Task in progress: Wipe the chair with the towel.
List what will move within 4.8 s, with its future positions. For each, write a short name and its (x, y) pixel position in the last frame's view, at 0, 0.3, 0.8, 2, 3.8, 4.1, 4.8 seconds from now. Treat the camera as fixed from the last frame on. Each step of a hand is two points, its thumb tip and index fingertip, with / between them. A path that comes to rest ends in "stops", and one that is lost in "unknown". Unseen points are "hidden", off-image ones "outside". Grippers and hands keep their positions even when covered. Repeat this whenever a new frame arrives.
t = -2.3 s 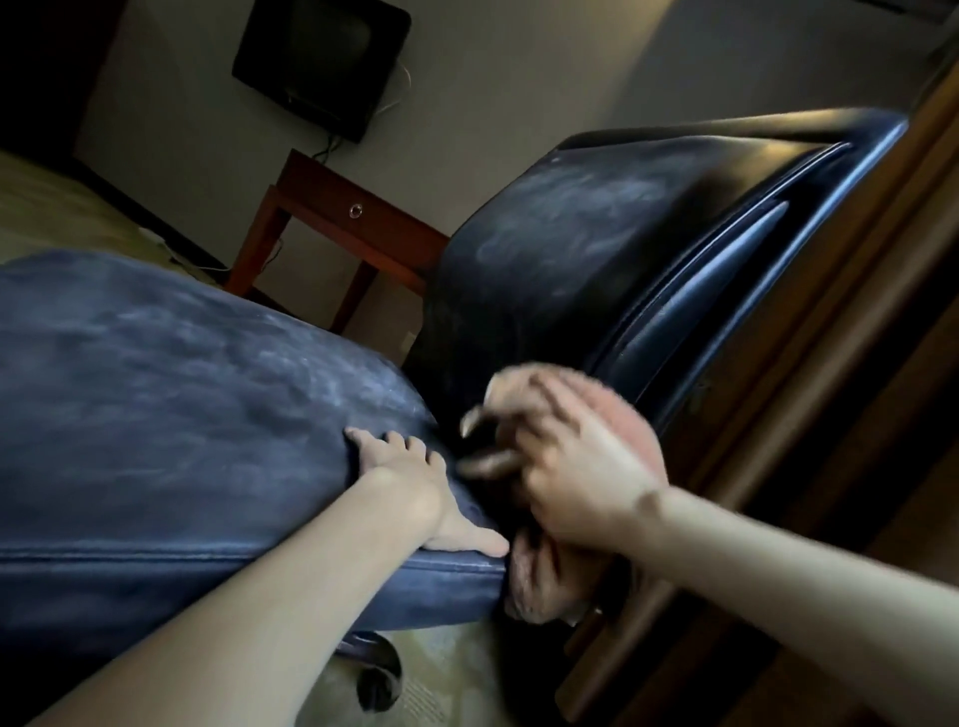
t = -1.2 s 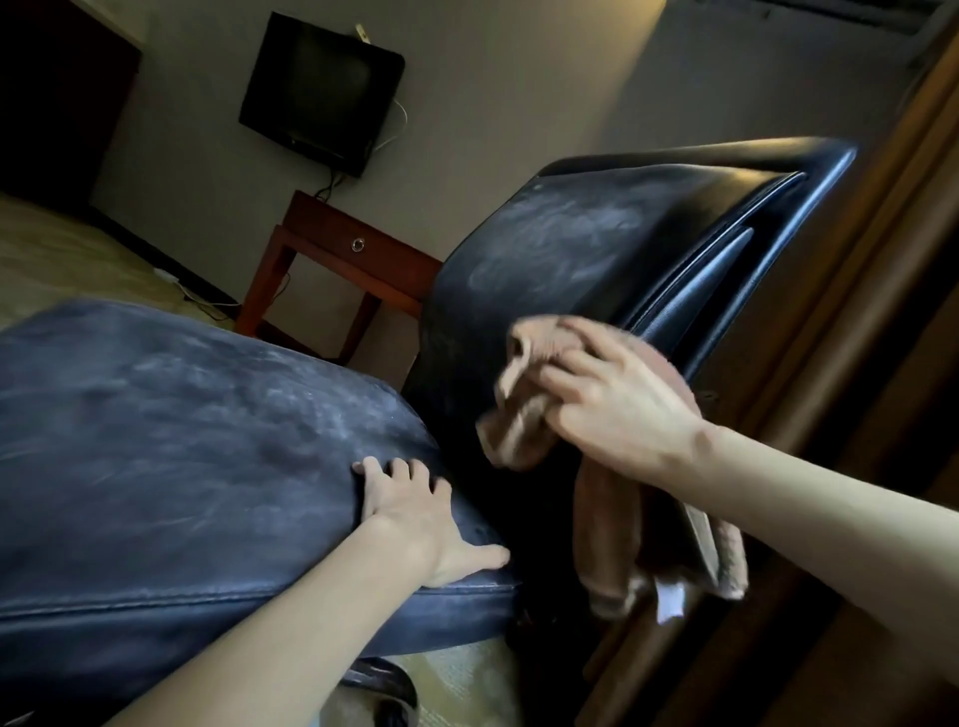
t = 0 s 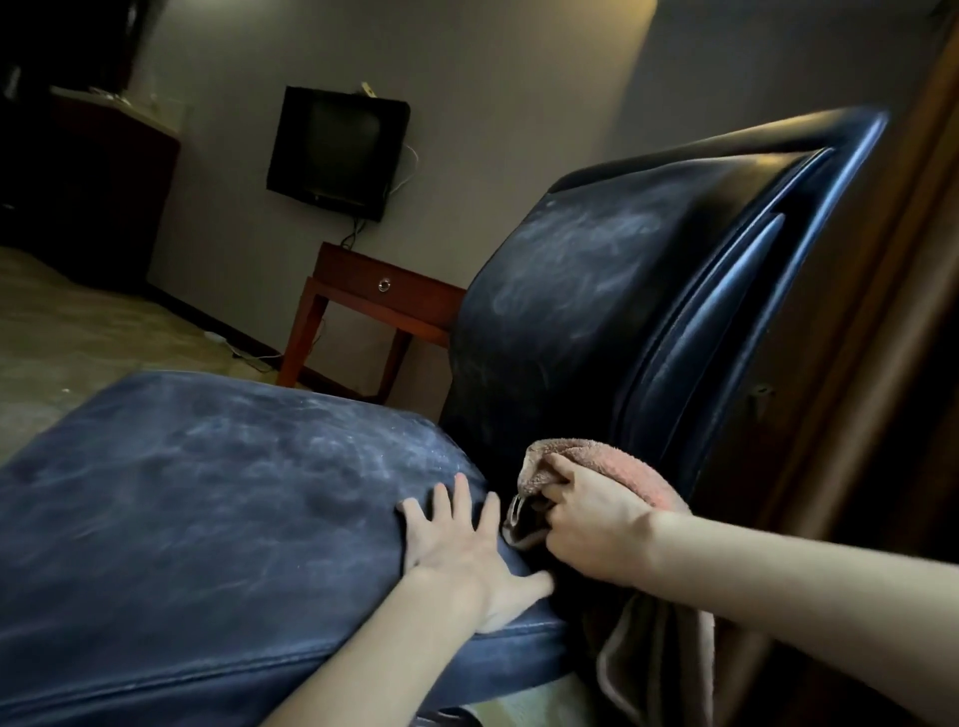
pinkish-brown towel: (629, 517) (668, 402) (637, 444) (617, 443) (585, 334) (550, 396) (577, 425)
black leather swivel chair: (397, 465) (420, 462) (427, 457) (431, 468) (397, 468) (403, 457) (400, 457)
left hand: (550, 575)/(490, 487) (556, 574)/(494, 486) (553, 574)/(488, 498) (551, 575)/(488, 502) (510, 530)/(449, 481) (504, 532)/(449, 481) (497, 529)/(446, 482)
right hand: (596, 516)/(612, 507) (601, 300)/(581, 308) (608, 402)/(604, 390) (585, 324)/(527, 352) (535, 345)/(542, 307) (475, 419)/(496, 391) (540, 486)/(521, 400)

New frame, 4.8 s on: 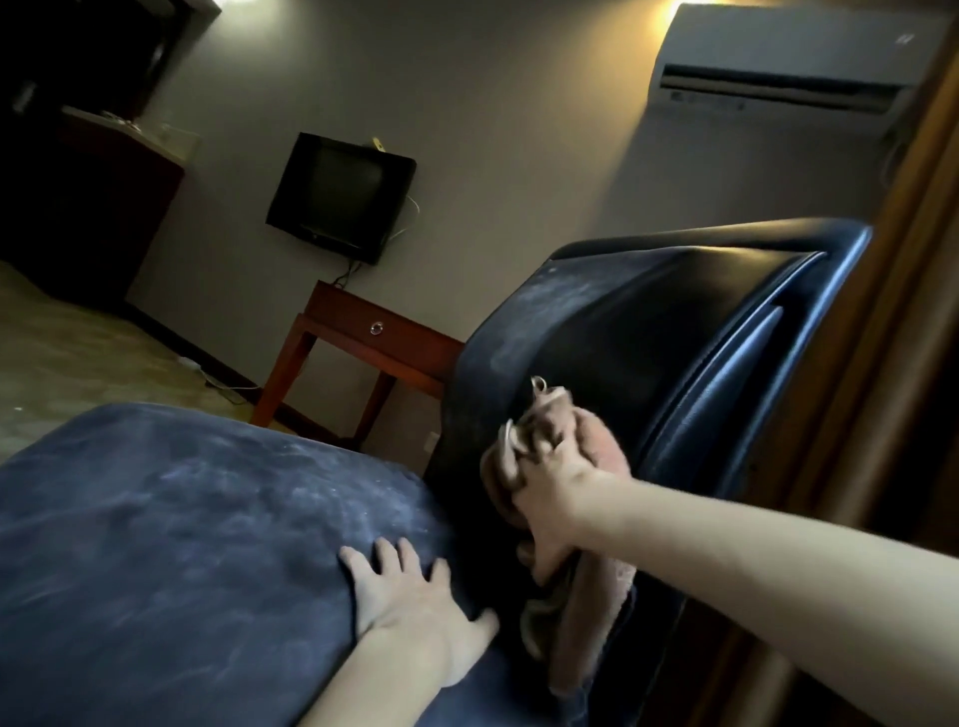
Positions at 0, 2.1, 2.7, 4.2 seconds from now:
pinkish-brown towel: (577, 495) (566, 540) (515, 620) (451, 630)
black leather swivel chair: (390, 517) (384, 532) (386, 536) (377, 574)
left hand: (489, 605)/(434, 546) (469, 609)/(423, 567) (355, 596)/(323, 527) (362, 635)/(303, 558)
right hand: (537, 558)/(520, 463) (482, 582)/(487, 564) (476, 564)/(461, 580) (392, 642)/(410, 600)

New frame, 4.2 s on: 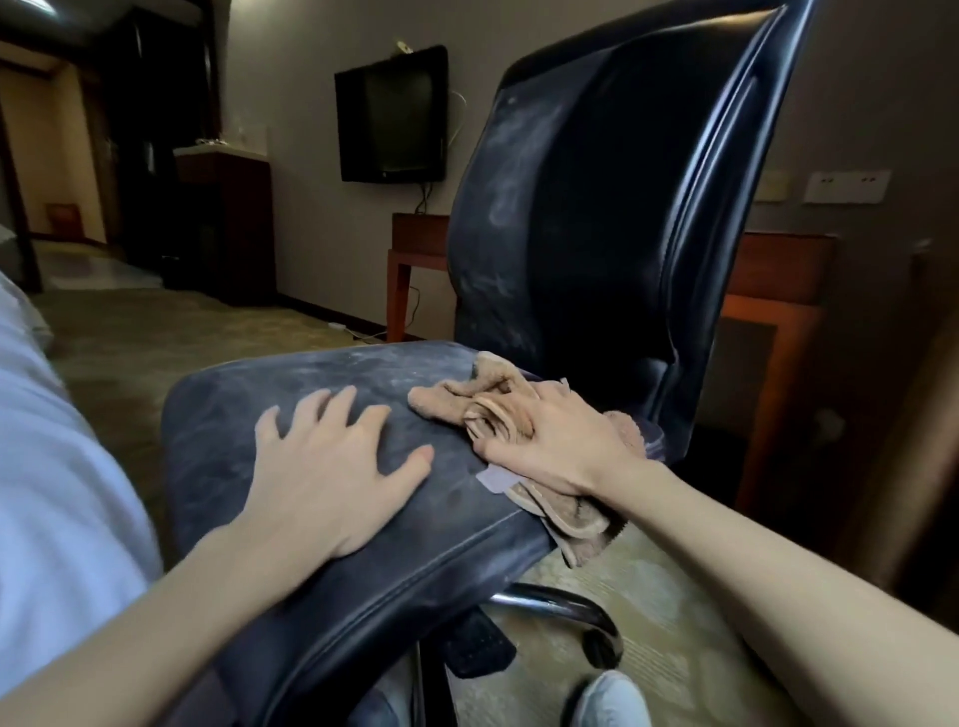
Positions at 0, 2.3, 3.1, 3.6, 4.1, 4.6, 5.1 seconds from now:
pinkish-brown towel: (524, 442) (602, 419) (622, 430) (517, 531) (562, 489) (533, 445) (465, 563)
black leather swivel chair: (442, 405) (496, 419) (470, 437) (494, 417) (471, 441) (433, 444) (395, 417)
left hand: (431, 440)/(391, 407) (402, 464)/(413, 448) (434, 487)/(435, 467) (426, 470)/(423, 469) (414, 464)/(432, 483) (364, 453)/(398, 449) (355, 491)/(358, 449)
right hand: (471, 451)/(491, 429) (622, 425)/(616, 433) (616, 440)/(620, 413) (496, 633)/(495, 551) (572, 532)/(544, 511) (511, 449)/(523, 356) (448, 638)/(450, 544)

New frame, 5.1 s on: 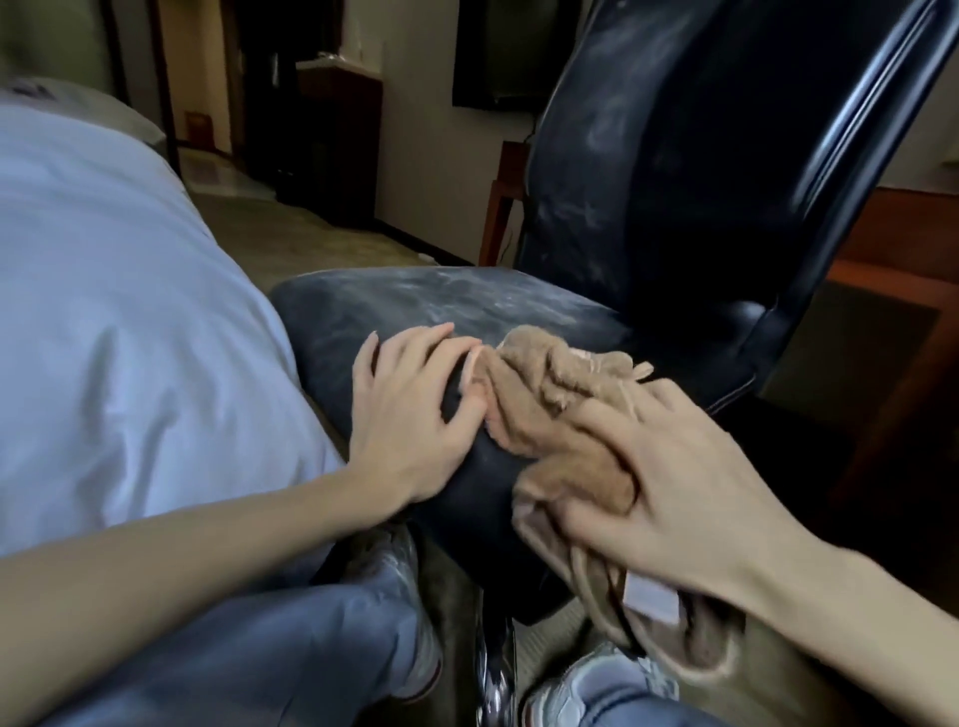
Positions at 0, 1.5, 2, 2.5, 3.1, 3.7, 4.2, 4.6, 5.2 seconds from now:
pinkish-brown towel: (577, 457) (645, 282) (588, 305) (633, 405) (596, 330) (586, 420) (615, 462) (619, 370) (642, 446)
black leather swivel chair: (517, 322) (553, 306) (531, 311) (548, 326) (526, 317) (536, 331) (522, 337) (525, 334) (518, 326)
left hand: (475, 381)/(475, 349) (563, 304)/(538, 301) (535, 334)/(511, 326) (541, 324)/(516, 329) (508, 320)/(498, 335) (467, 298)/(460, 317) (435, 282)/(401, 293) (533, 401)/(508, 350) (524, 471)/(505, 379)
right hand: (556, 513)/(560, 441) (607, 261)/(618, 233) (571, 293)/(582, 307) (650, 390)/(608, 387) (570, 317)/(576, 307) (556, 440)/(554, 397) (637, 488)/(616, 415) (609, 376)/(613, 341) (658, 524)/(660, 434)

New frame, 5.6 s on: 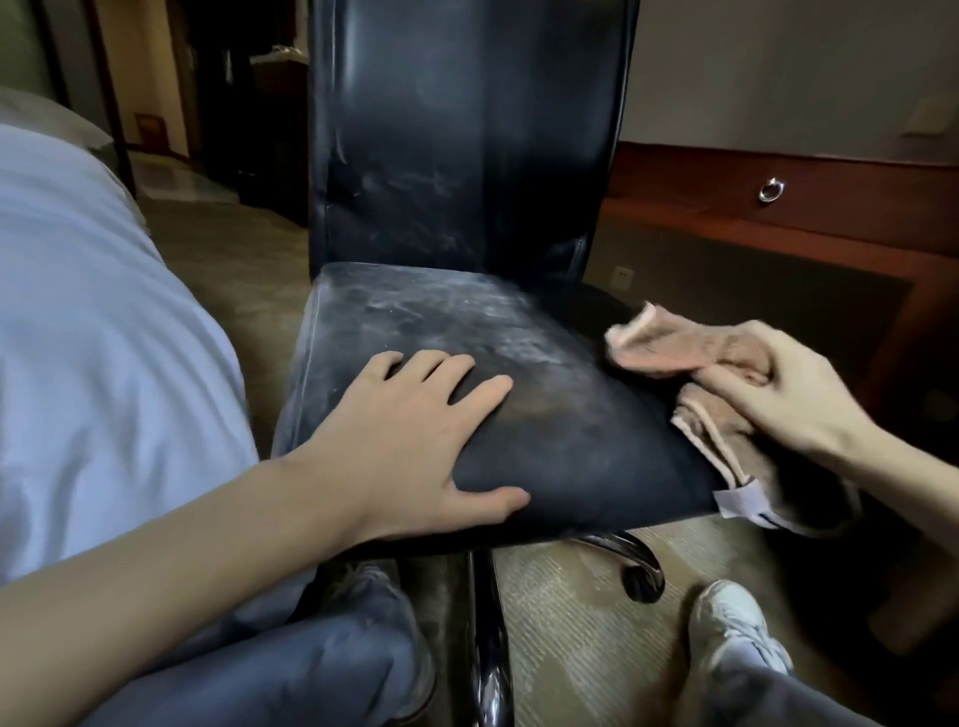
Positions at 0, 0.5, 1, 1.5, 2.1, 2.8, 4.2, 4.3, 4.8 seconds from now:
pinkish-brown towel: (712, 382) (684, 373) (607, 409) (676, 358) (509, 422) (677, 443) (755, 480) (765, 449) (711, 472)
black leather swivel chair: (472, 330) (484, 330) (482, 332) (487, 326) (485, 318) (477, 334) (528, 344) (530, 340) (509, 337)
left hand: (522, 491)/(500, 373) (521, 437)/(499, 368) (417, 333)/(437, 351) (376, 308)/(411, 333) (398, 287)/(440, 320) (407, 356)/(424, 340) (444, 384)/(424, 349) (427, 360)/(413, 339) (373, 313)/(322, 310)
right hand: (692, 371)/(708, 357) (678, 332)/(691, 315) (621, 429)/(635, 382) (682, 337)/(683, 286) (494, 494)/(513, 412) (684, 496)/(679, 414) (785, 489)/(762, 483) (778, 445)/(758, 405) (742, 550)/(741, 448)

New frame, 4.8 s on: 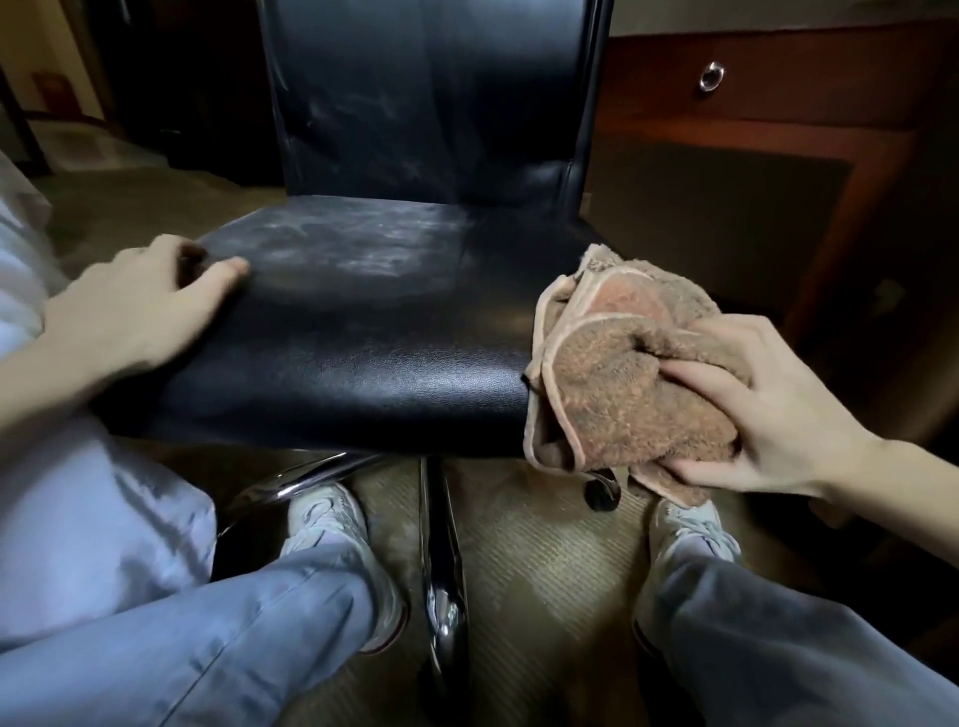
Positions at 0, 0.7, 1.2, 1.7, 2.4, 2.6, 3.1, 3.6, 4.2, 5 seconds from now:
pinkish-brown towel: (629, 375) (471, 320) (538, 265) (558, 279) (486, 327) (576, 317) (576, 288) (651, 326) (576, 341) (646, 353)
black leather swivel chair: (420, 262) (302, 234) (350, 242) (324, 227) (324, 233) (319, 244) (315, 236) (317, 248) (293, 264) (344, 256)
left hand: (245, 246)/(203, 254) (269, 271)/(300, 271) (379, 272)/(385, 241) (416, 233)/(435, 223) (362, 195)/(383, 220) (384, 198)/(392, 237) (411, 220)/(413, 242) (448, 221)/(426, 231) (391, 212)/(375, 219) (341, 242)/(317, 236)
right hand: (661, 448)/(656, 346) (466, 336)/(452, 281) (535, 274)/(534, 235) (535, 191)/(533, 242) (477, 364)/(486, 328) (596, 341)/(595, 312) (545, 267)/(542, 240) (679, 338)/(683, 302) (580, 413)/(590, 296) (670, 441)/(666, 316)

